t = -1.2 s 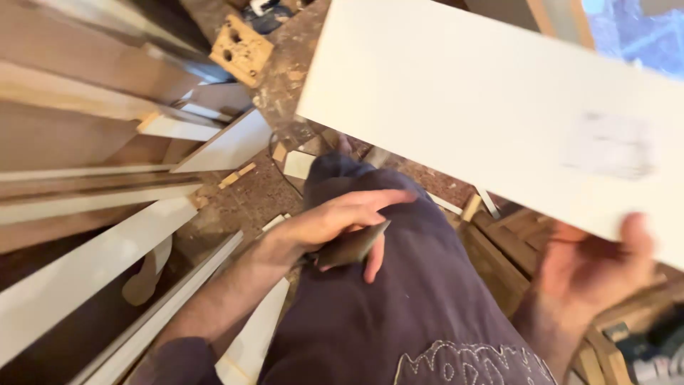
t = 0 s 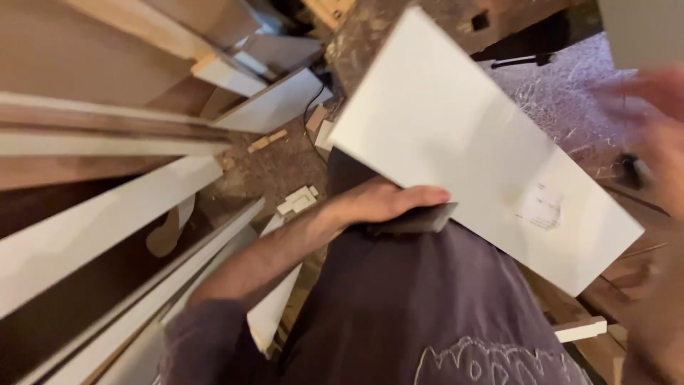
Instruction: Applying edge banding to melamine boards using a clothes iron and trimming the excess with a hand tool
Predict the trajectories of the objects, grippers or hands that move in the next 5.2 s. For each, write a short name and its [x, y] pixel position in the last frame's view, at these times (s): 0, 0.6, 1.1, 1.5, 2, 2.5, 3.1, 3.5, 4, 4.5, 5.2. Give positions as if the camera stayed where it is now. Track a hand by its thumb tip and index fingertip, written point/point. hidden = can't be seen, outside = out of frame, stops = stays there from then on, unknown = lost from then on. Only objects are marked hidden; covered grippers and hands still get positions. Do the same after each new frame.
white melamine board: [476, 155] [508, 181] [517, 190] [518, 188] [515, 193] [519, 170] [470, 175] [466, 172] [465, 171] [464, 173] [447, 170]
wide chisel with dark handle: [390, 224] [317, 222] [332, 210] [344, 211] [383, 159] [371, 117] [379, 194] [375, 193] [377, 190] [369, 193] [358, 184]
left hand: [443, 195]/[446, 183] [342, 188]/[339, 191] [361, 173]/[351, 181] [377, 181]/[367, 181] [412, 139]/[396, 143] [414, 45]/[403, 56] [417, 141]/[418, 135] [413, 139]/[418, 139] [411, 137]/[416, 137] [405, 142]/[413, 144] [407, 155]/[403, 159]
right hand: [570, 117]/[555, 74] [502, 155]/[544, 157] [514, 160]/[553, 148] [517, 173]/[554, 161] [508, 175]/[542, 153] [525, 180]/[576, 159] [484, 202]/[500, 189] [479, 197]/[498, 191] [482, 196]/[499, 189] [479, 198]/[496, 189] [463, 198]/[481, 201]

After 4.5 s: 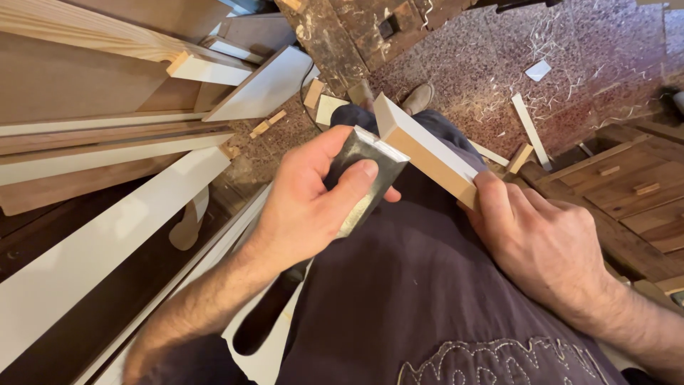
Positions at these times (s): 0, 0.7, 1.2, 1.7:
white melamine board: [454, 171] [435, 169] [440, 165] [436, 156]
wide chisel with dark handle: [338, 225] [324, 217] [387, 241] [388, 224]
left hand: [371, 164]/[382, 163] [374, 182]/[373, 183] [438, 178]/[417, 191] [431, 173]/[422, 167]
right hand: [471, 199]/[490, 188] [453, 199]/[474, 202] [439, 236]/[467, 191] [457, 128]/[460, 151]

